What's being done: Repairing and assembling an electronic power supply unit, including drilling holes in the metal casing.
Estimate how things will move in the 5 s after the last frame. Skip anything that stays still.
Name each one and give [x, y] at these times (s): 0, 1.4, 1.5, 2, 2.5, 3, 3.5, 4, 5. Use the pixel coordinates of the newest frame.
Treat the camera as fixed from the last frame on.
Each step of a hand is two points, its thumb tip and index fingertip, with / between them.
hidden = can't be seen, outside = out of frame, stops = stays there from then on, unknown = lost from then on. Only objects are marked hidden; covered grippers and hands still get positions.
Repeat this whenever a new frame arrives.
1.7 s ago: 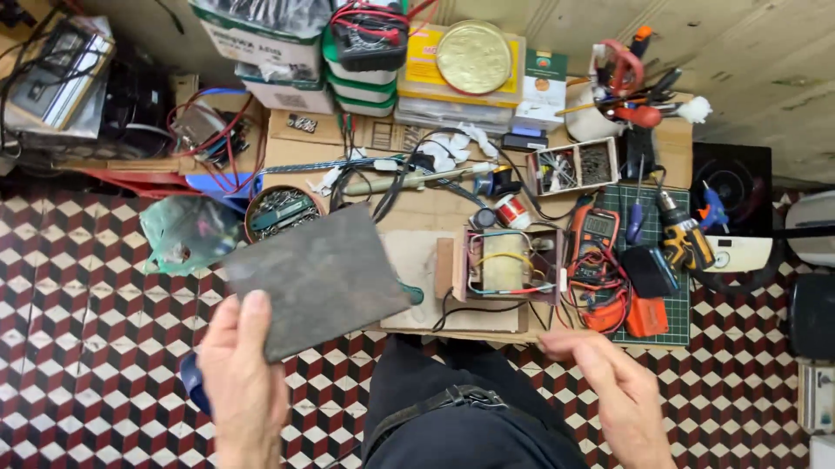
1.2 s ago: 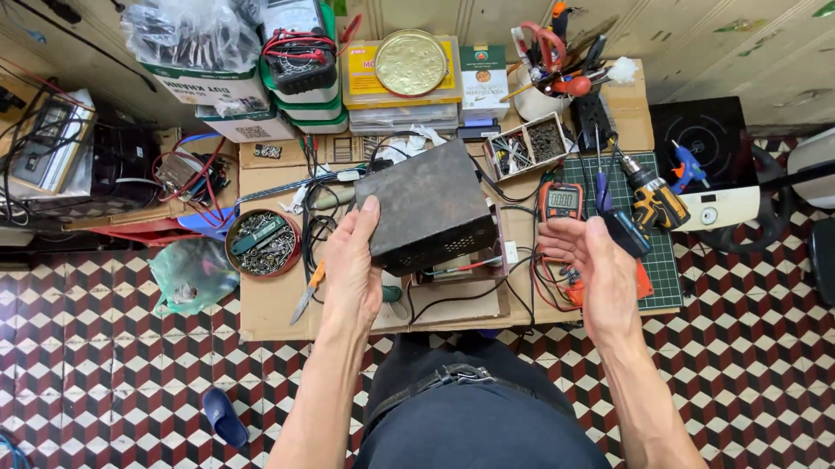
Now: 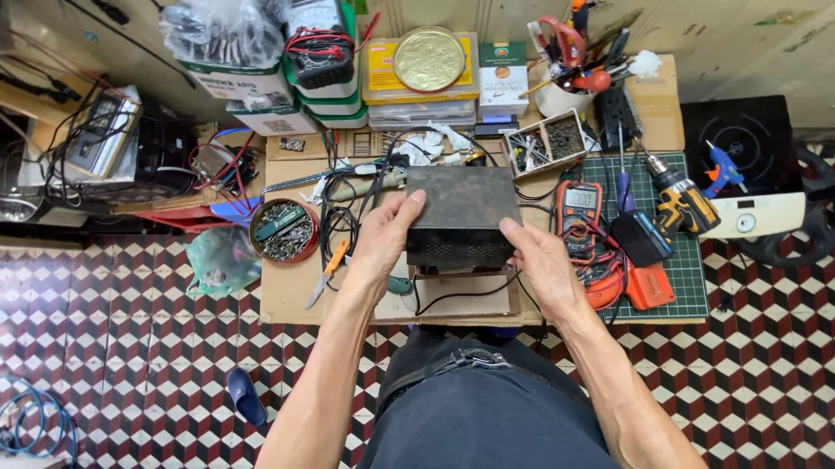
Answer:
dark grey metal casing cover: [461, 212] [452, 227] [450, 230] [458, 234] [451, 235] [444, 235] [440, 231] [450, 240] [448, 239]
left hand: [417, 196]/[431, 204] [408, 243]/[404, 255] [405, 241]/[402, 253] [416, 247]/[410, 259] [423, 249]/[394, 218] [427, 242]/[394, 218] [424, 241]/[401, 222] [434, 250]/[413, 225] [434, 255]/[402, 227]
right hand: [509, 223]/[489, 224] [503, 244]/[513, 262] [499, 246]/[505, 264] [509, 256]/[514, 273] [514, 257]/[518, 269] [504, 202]/[503, 188] [498, 195]/[491, 181] [505, 209]/[501, 196] [511, 287]/[518, 284]

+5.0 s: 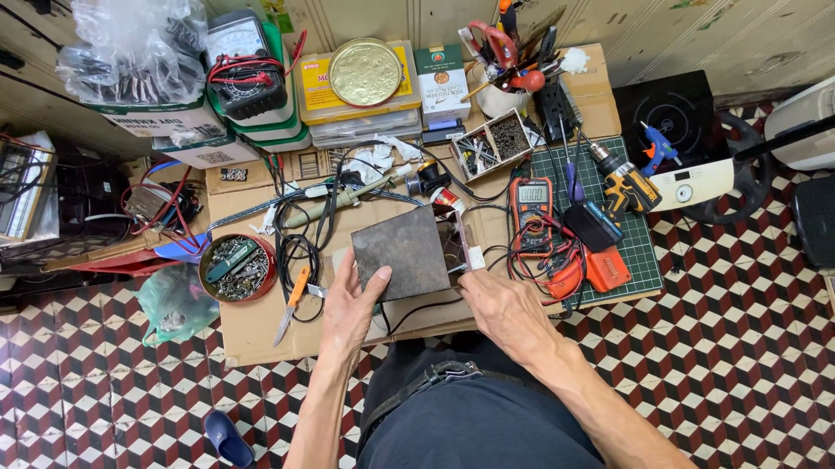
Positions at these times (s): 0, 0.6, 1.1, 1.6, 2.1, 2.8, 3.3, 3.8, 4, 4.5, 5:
dark grey metal casing cover: [401, 254] [401, 254] [391, 251] [403, 255] [405, 254] [413, 264] stops
left hand: [388, 274]/[354, 249] [386, 274]/[355, 249] [381, 272]/[357, 248] [386, 274]/[358, 248] [402, 238]/[369, 210] [440, 206]/[442, 202] [446, 203]/[448, 204] [439, 158]/[438, 175] [336, 223]/[340, 206] [361, 260]/[342, 235] [420, 222]/[419, 223]
right hand: [468, 294]/[473, 291] [472, 291]/[476, 289] [464, 288]/[463, 284] [460, 299]/[467, 296] [462, 297]/[469, 286] [463, 294]/[471, 289] [466, 294]/[474, 286] [489, 280]/[489, 267] [481, 263]/[483, 246] [490, 287]/[480, 284] [469, 290]/[457, 286]

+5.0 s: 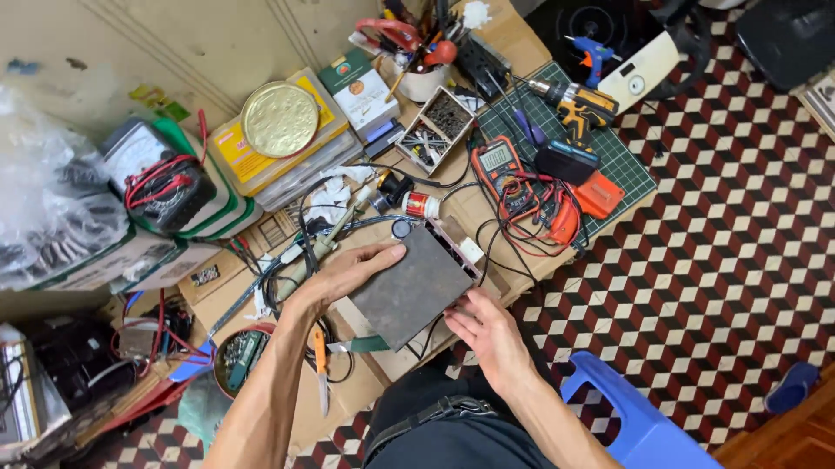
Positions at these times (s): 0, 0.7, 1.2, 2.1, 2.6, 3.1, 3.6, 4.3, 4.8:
dark grey metal casing cover: [410, 287] [416, 287] [421, 286] [430, 276] [410, 302] stops
power supply chassis with transformer: [454, 249] [454, 249] [454, 249] [454, 249] [398, 316] [403, 309] [411, 311] stops
left hand: [399, 252]/[400, 248] [402, 255]/[400, 247] [392, 260]/[399, 242] [368, 239]/[386, 231] [418, 371]/[348, 289] [419, 365]/[348, 286] [442, 371]/[389, 331] [312, 368]/[311, 360] [309, 329]/[315, 333]
right hand: [476, 294]/[463, 292] [466, 291]/[471, 277] [468, 293]/[478, 278] [477, 285]/[484, 275] [403, 276]/[433, 225] [398, 273]/[424, 224] [405, 274]/[424, 229] stops

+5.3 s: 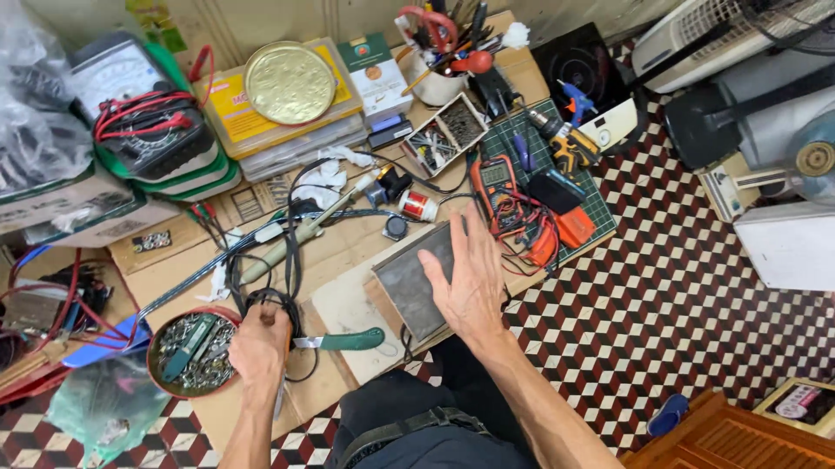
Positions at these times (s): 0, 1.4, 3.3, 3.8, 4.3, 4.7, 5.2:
dark grey metal casing cover: [424, 278] [443, 265] stops
power supply chassis with transformer: [390, 302] [392, 268] stops
yellow and black cordless drill: [569, 141] [568, 112] hidden hidden [694, 314] [676, 343] [661, 412]
left hand: [278, 311]/[271, 314] [572, 210]/[569, 214] [588, 109]/[582, 104] [575, 203]/[570, 186] [570, 241]/[571, 215] [527, 283]/[524, 247] [457, 374]/[450, 341]
right hand: [429, 255]/[460, 212] [564, 145]/[578, 133] unknown

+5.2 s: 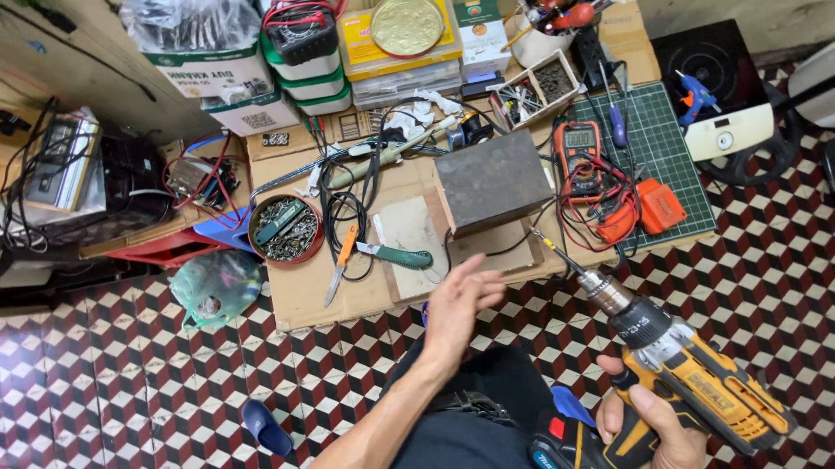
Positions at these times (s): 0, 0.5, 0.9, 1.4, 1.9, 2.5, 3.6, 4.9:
dark grey metal casing cover: [494, 181] [480, 150] [466, 150] [477, 144] [480, 146] stops
yellow and black cordless drill: [691, 375] [605, 390] [542, 373] [520, 350] [512, 344] [507, 342] [507, 341] [514, 332]
left hand: [477, 277]/[481, 254] [432, 201]/[468, 158] [427, 207]/[458, 174] [436, 205]/[467, 173] [437, 204]/[471, 172] stops
right hand: [639, 387]/[640, 346] [561, 397]/[557, 364] [502, 377]/[503, 349] [480, 345]/[485, 323] [471, 340]/[475, 321] [469, 338]/[473, 317] [469, 334]/[473, 321] [475, 326]/[476, 313]

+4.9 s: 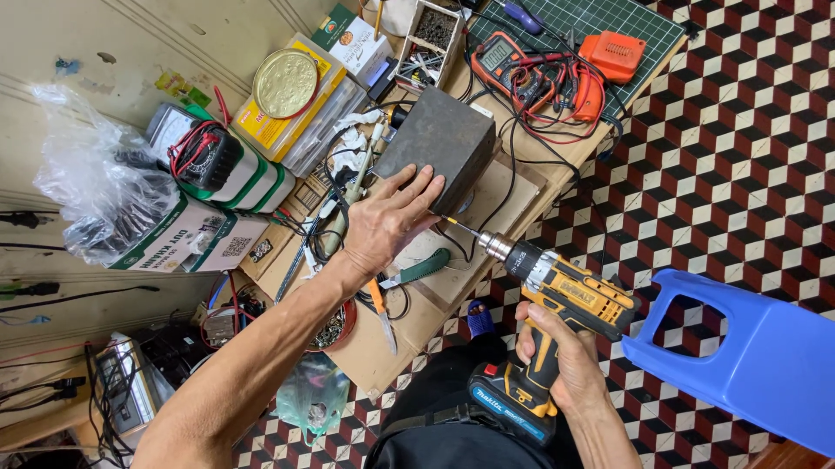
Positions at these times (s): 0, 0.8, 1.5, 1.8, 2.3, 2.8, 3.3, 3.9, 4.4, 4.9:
dark grey metal casing cover: [437, 147] [431, 147] [439, 167] stops
yellow and black cordless drill: [574, 294] [580, 321] [547, 348] [569, 354] [586, 342] [587, 347] [692, 360] [818, 302] outside [768, 245]
round red tin of screws: [327, 322] [327, 322] [287, 321] [302, 320] [334, 335] stops
left hand: [434, 221]/[441, 179] [430, 220]/[429, 183] [307, 293]/[303, 284] [295, 292]/[296, 292] [322, 282]/[321, 277] [325, 278]/[326, 274] [427, 291]/[428, 291] [545, 255]/[541, 240] [539, 236]/[552, 231] [521, 197]/[534, 207]
right hand: [533, 312]/[529, 299] [541, 337]/[539, 313] [520, 379]/[513, 359] [531, 385]/[528, 368] [548, 376]/[543, 356] [545, 376]/[541, 357] [628, 400]/[629, 376] [758, 344]/[724, 321] [784, 309]/[741, 290] [733, 293]/[723, 283]

